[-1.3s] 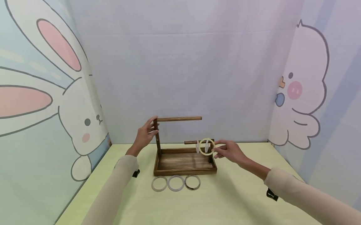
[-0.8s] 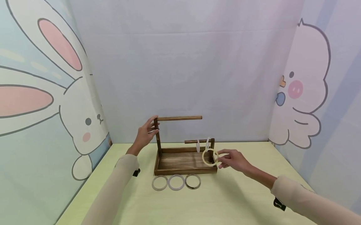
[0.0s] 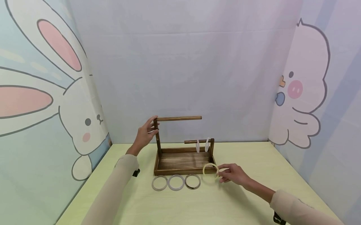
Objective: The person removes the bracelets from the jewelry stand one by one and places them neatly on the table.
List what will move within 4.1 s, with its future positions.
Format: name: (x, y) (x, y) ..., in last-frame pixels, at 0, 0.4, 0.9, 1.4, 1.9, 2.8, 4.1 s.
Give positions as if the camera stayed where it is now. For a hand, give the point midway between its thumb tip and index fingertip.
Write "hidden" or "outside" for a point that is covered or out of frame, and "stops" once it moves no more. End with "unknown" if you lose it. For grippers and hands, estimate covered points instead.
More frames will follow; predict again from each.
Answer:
yellow bangle: (211, 173) (210, 177) (209, 179) stops
right hand: (219, 174) (218, 179) (216, 181) (217, 182) (218, 182) (218, 182) (208, 163)

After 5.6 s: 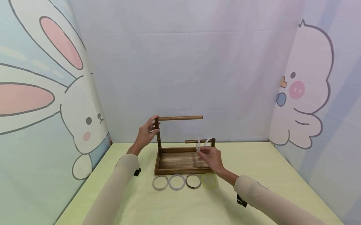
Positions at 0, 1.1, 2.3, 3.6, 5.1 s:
pale pinkish-white bangle: (199, 146) (195, 146) (188, 147) (180, 161) (175, 181)
right hand: (197, 152) (198, 152) (191, 152) (184, 165) (180, 182)

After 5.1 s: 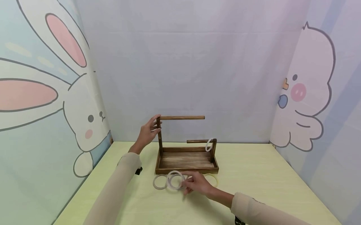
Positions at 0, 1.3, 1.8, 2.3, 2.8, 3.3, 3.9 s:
pale pinkish-white bangle: (175, 181) (170, 194) (169, 196) stops
right hand: (180, 181) (175, 192) stops

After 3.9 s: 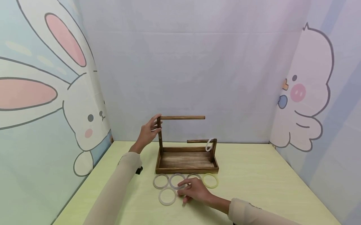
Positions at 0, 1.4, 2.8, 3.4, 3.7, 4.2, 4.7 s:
right hand: (177, 193) (192, 175) (208, 153) (208, 151) (206, 151) stops

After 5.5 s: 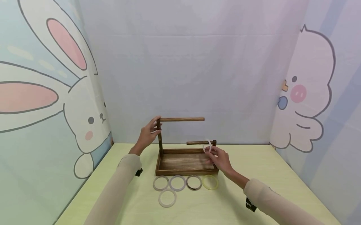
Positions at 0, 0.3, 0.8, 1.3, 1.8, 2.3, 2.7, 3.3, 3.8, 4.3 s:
white bangle: (207, 146) (206, 146) (204, 147) (200, 147) (197, 147) (194, 147) (192, 147) (191, 147) (188, 148) (188, 155)
right hand: (207, 153) (208, 153) (207, 152) (203, 152) (200, 151) (197, 152) (195, 152) (193, 151) (192, 152) (192, 157)

